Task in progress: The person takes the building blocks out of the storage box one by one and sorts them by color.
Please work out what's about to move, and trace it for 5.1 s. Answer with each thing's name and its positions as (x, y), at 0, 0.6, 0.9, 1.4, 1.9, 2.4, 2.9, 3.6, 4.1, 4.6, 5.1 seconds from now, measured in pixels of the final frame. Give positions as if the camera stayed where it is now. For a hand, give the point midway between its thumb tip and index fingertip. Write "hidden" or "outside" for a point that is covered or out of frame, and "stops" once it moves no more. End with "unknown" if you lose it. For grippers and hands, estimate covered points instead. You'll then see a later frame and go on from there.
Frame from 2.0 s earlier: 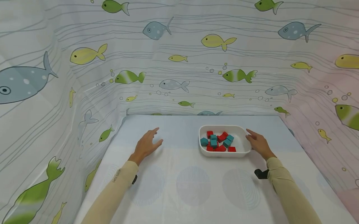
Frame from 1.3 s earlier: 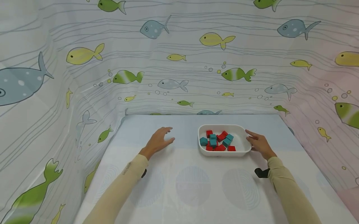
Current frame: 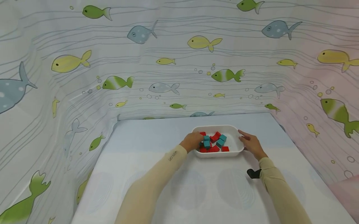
teal cube block: hidden hidden hidden (191, 132) (185, 136) (180, 139) (178, 142) stops
left hand: (198, 146) (199, 142) (198, 137) (191, 133) (185, 136) (179, 140) (177, 143) (179, 141) (193, 135) (205, 144) (206, 146)

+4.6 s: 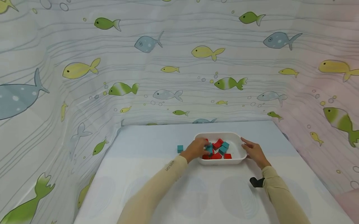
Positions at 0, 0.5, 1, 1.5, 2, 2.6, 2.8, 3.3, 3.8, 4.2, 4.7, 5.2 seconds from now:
teal cube block: (209, 151) (209, 151) (208, 150) (206, 148) (198, 141) (180, 141) (176, 142) (173, 147) (174, 149) stops
left hand: (208, 150) (208, 152) (208, 152) (206, 148) (197, 141) (179, 142) (174, 143) (171, 147) (173, 149) (173, 149) (174, 148) (189, 140)

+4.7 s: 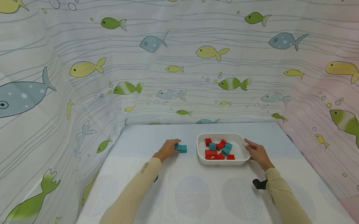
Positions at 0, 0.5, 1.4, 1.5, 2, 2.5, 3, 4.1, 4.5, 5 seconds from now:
teal cube block: (213, 146) (213, 146) (213, 146) (213, 146) (215, 149) (215, 148) (215, 147) (209, 142) (200, 139) (186, 140)
left hand: (177, 147) (192, 140) (210, 146) (210, 145) (212, 149) (214, 150) (214, 149) (207, 141) (198, 139) (184, 139)

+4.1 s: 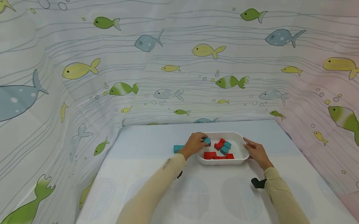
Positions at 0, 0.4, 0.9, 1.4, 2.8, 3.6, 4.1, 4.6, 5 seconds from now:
teal cube block: (207, 141) (198, 139) (184, 140) (172, 143) (171, 149) stops
left hand: (205, 141) (196, 139) (182, 139) (169, 143) (168, 149) (174, 143) (194, 139) (214, 141) (222, 146)

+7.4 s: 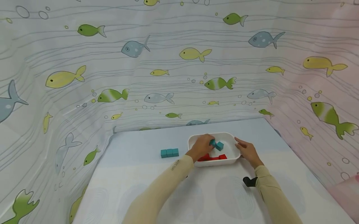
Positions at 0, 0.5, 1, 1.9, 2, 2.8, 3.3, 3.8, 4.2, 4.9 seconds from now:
teal cube block: (213, 143) (195, 138) (178, 140) (157, 149) (156, 151) (158, 153) stops
left hand: (211, 144) (193, 139) (176, 141) (154, 150) (153, 151) (155, 154) (157, 153) (171, 147) (193, 142) (218, 145)

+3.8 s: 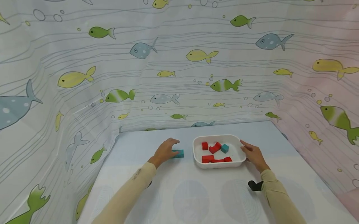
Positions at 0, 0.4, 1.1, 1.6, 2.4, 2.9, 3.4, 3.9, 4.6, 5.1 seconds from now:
teal cube block: (225, 148) (225, 148) (225, 148) (225, 148) (226, 152) (223, 147) (208, 138) (190, 136) (167, 144) (156, 150)
left hand: (176, 148) (198, 143) (223, 147) (225, 149) (226, 153) (221, 148) (205, 141) (187, 138) (163, 145) (153, 151)

